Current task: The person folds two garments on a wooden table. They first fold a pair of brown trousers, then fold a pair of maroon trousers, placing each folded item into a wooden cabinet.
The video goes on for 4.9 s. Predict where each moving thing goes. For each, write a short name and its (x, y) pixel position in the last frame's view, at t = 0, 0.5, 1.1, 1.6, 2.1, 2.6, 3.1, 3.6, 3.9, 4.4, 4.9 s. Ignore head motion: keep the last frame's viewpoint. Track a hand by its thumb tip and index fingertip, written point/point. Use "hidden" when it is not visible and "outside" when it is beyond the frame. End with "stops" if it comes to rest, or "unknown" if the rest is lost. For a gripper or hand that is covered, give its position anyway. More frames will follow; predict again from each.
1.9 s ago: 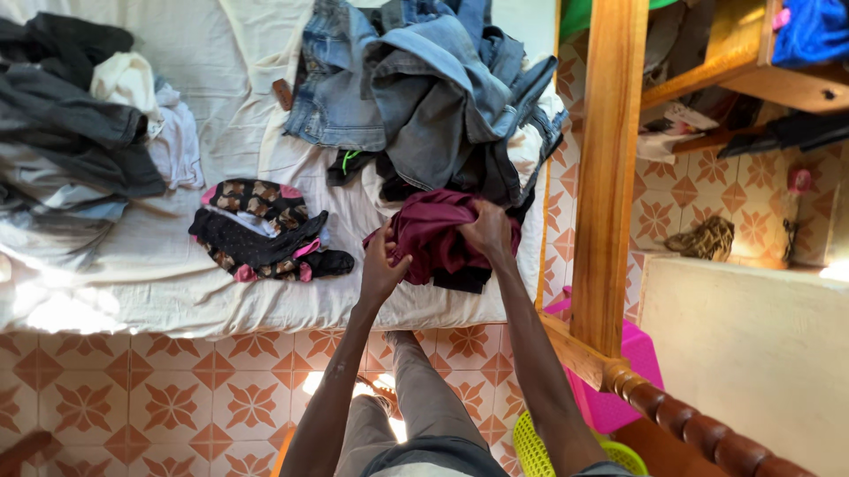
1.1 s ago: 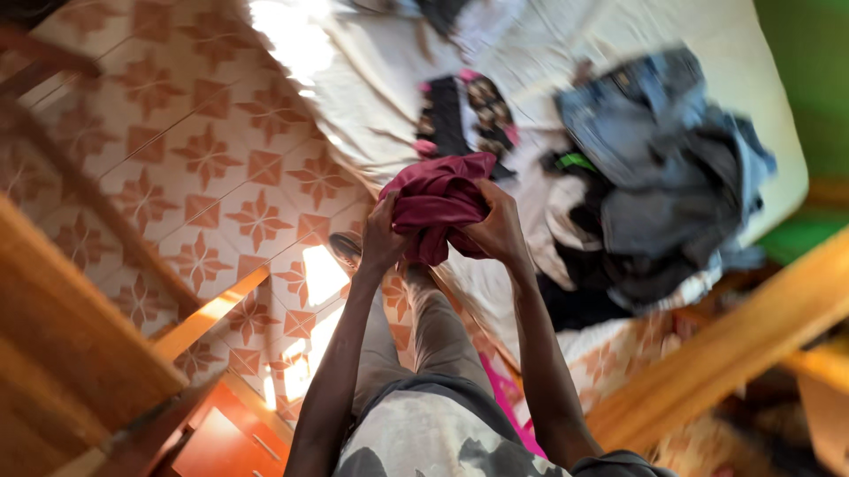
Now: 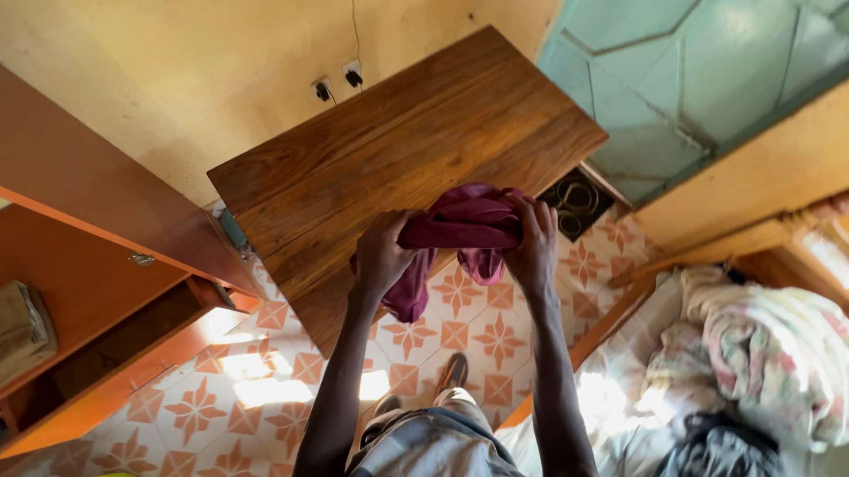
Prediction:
maroon trousers: (458, 232) (460, 184) (444, 152) (415, 105) (399, 122) (404, 143) (408, 159) (402, 176) stops
left hand: (430, 239)/(422, 212) (415, 214)/(419, 181) (388, 203)/(387, 173) (364, 154)/(363, 113) (338, 145)/(347, 142) (359, 194)/(348, 188) (385, 234)/(367, 240) (340, 262)/(318, 255) (349, 212)/(331, 203) (390, 197)/(375, 190) (399, 194)/(383, 187)
right hand: (500, 231)/(512, 201) (515, 183)/(521, 154) (491, 143)/(480, 132) (472, 90)/(452, 71) (454, 91)/(435, 77) (408, 138)/(393, 132) (391, 184)/(372, 173) (385, 184)/(373, 180) (407, 159)/(394, 138) (434, 162)/(431, 154) (431, 161)/(428, 159)

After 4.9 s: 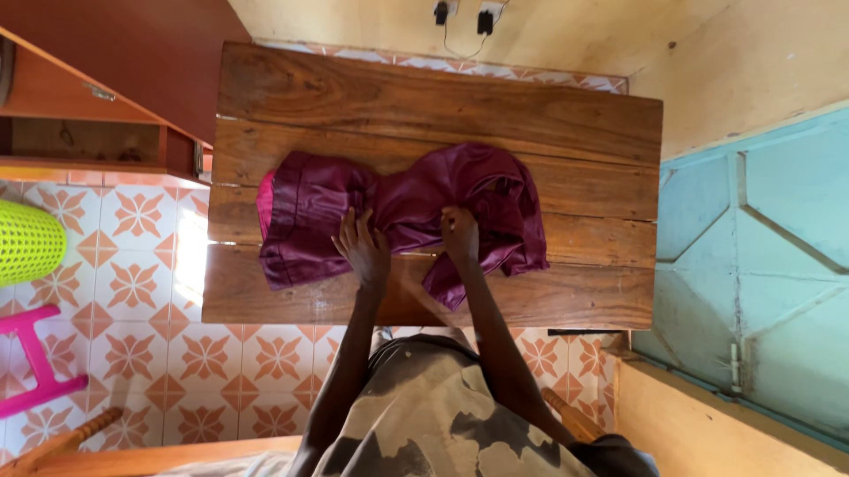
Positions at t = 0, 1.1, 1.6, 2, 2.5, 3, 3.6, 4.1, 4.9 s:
maroon trousers: (402, 215) (394, 222) (383, 201) (379, 200) (387, 200) (396, 199) (397, 197) (370, 193) (397, 195)
left hand: (377, 230)/(368, 211) (287, 196)/(270, 199) (275, 196)/(264, 197) (260, 199)/(233, 183) (409, 203)/(418, 192) (416, 246)/(436, 231) (441, 238)/(429, 240) (399, 227)/(388, 231) (476, 204)/(473, 192)
right hand: (444, 215)/(444, 210) (359, 184)/(362, 188) (325, 139)/(333, 131) (354, 157)/(353, 129) (461, 203)/(461, 185) (501, 242)/(511, 224) (525, 215)/(515, 209) (469, 212)/(471, 204) (554, 195)/(566, 177)

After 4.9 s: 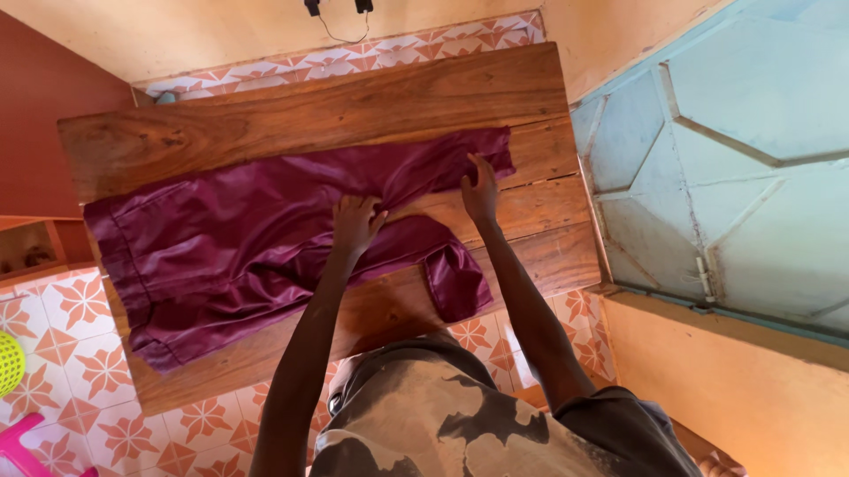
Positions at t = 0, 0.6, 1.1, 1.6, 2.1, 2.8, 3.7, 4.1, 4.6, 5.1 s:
maroon trousers: (299, 228) (295, 229) (294, 229) (303, 222) (296, 225) (311, 221) (315, 214) (315, 209) (311, 214) (293, 228)
left hand: (384, 213)/(377, 200) (383, 171)/(373, 143) (397, 152)/(376, 143) (401, 170)/(390, 146) (416, 187)/(389, 148) (441, 183)/(432, 132) (444, 185)/(430, 130) (443, 185)/(430, 129) (444, 186)/(430, 128) (410, 191)/(389, 154)
right hand: (466, 176)/(472, 154) (494, 141)/(507, 141) (516, 136)/(532, 106) (519, 137)/(526, 110) (447, 158)/(439, 136) (506, 146)/(514, 130) (520, 121)/(523, 127) (474, 133)/(471, 115) (467, 138)/(484, 106) (459, 140)/(475, 107)

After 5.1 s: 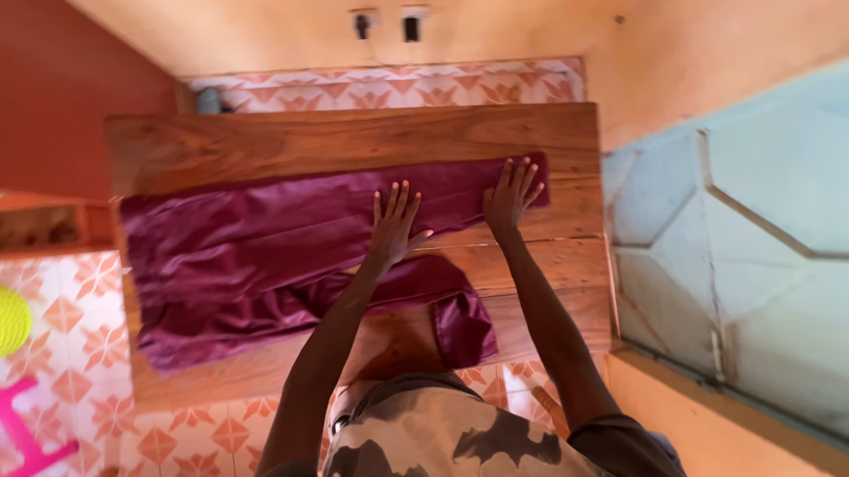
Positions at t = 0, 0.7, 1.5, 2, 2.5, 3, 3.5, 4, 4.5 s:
maroon trousers: (312, 252) (318, 249) (297, 258) (304, 238) (284, 252) (290, 254) (300, 242) (340, 232) (355, 233)
left hand: (432, 232)/(417, 192) (280, 240)/(256, 214) (280, 313)/(267, 285) (279, 281)/(263, 251) (242, 328)/(249, 328) (241, 323)/(234, 322) (229, 342)/(232, 333) (274, 331)/(288, 342) (269, 340)/(262, 349)
right hand: (488, 187)/(508, 158) (365, 228)/(372, 202) (330, 299)/(332, 283) (354, 282)/(376, 259) (294, 323)/(291, 310) (265, 342)/(272, 332) (284, 272)/(276, 250) (339, 252)/(309, 229) (373, 269)/(361, 259)

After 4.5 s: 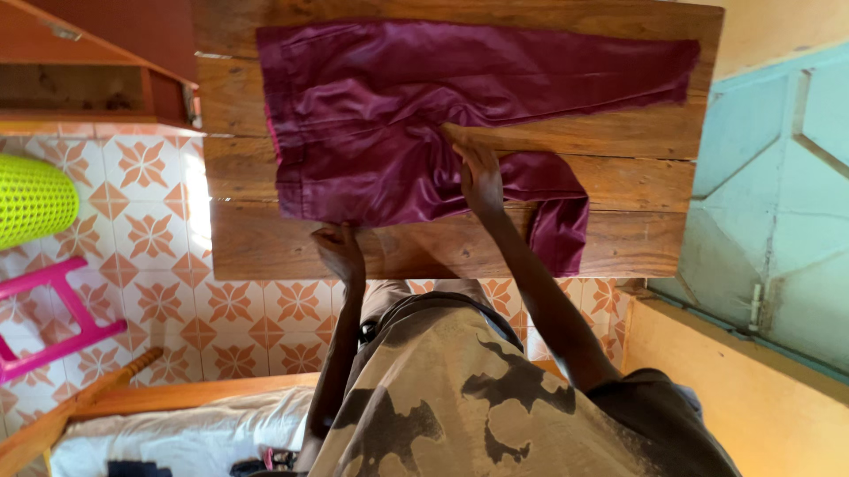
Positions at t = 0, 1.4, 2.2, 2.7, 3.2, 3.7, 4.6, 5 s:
maroon trousers: (451, 119) (457, 124) (458, 120) (463, 125) (481, 128) (480, 129) stops
left hand: (346, 224)/(339, 233) (469, 208)/(490, 189) (495, 152)/(508, 150) (520, 178)/(521, 167) (531, 139)/(537, 133) (558, 197)/(563, 162) (503, 173)/(498, 154) (469, 166)/(461, 137)
right hand: (468, 158)/(458, 146) (604, 181)/(627, 153) (603, 201)/(596, 214) (648, 176)/(669, 168) (682, 185)/(679, 206) (703, 185)/(708, 171) (582, 192)/(594, 171) (525, 189)/(537, 165)

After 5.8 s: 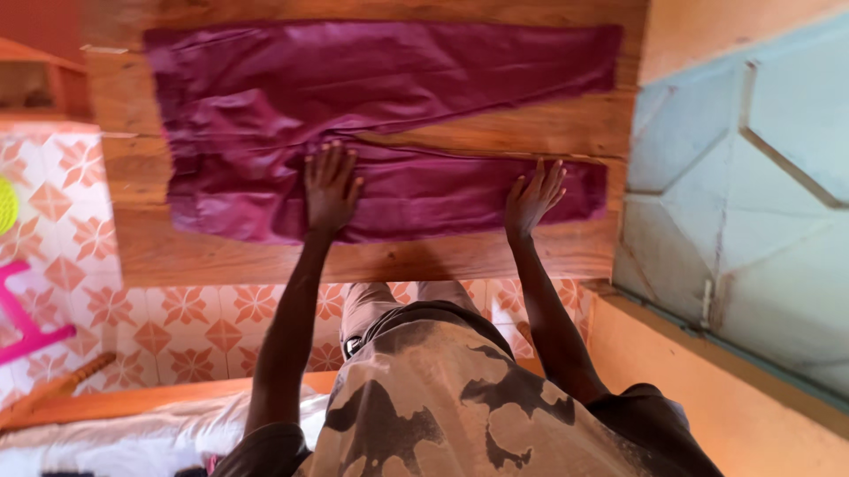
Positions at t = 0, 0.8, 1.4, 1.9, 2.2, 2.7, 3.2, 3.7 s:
maroon trousers: (365, 133) (353, 130) (356, 131) (347, 131) (365, 134) (315, 129) (304, 141) (317, 162)
left hand: (360, 176)/(352, 148) (297, 170)/(283, 133) (244, 150)/(245, 136) (168, 56)/(154, 21) (183, 59)/(170, 23) (84, 54)/(81, 40) (104, 162)/(97, 140) (151, 201)/(151, 190)
right hand: (522, 174)/(541, 157) (313, 177)/(305, 151) (323, 149)/(315, 133) (319, 89)/(321, 78) (328, 57)/(319, 7) (322, 46)/(313, 23) (325, 148)/(316, 142) (321, 217)/(314, 210)

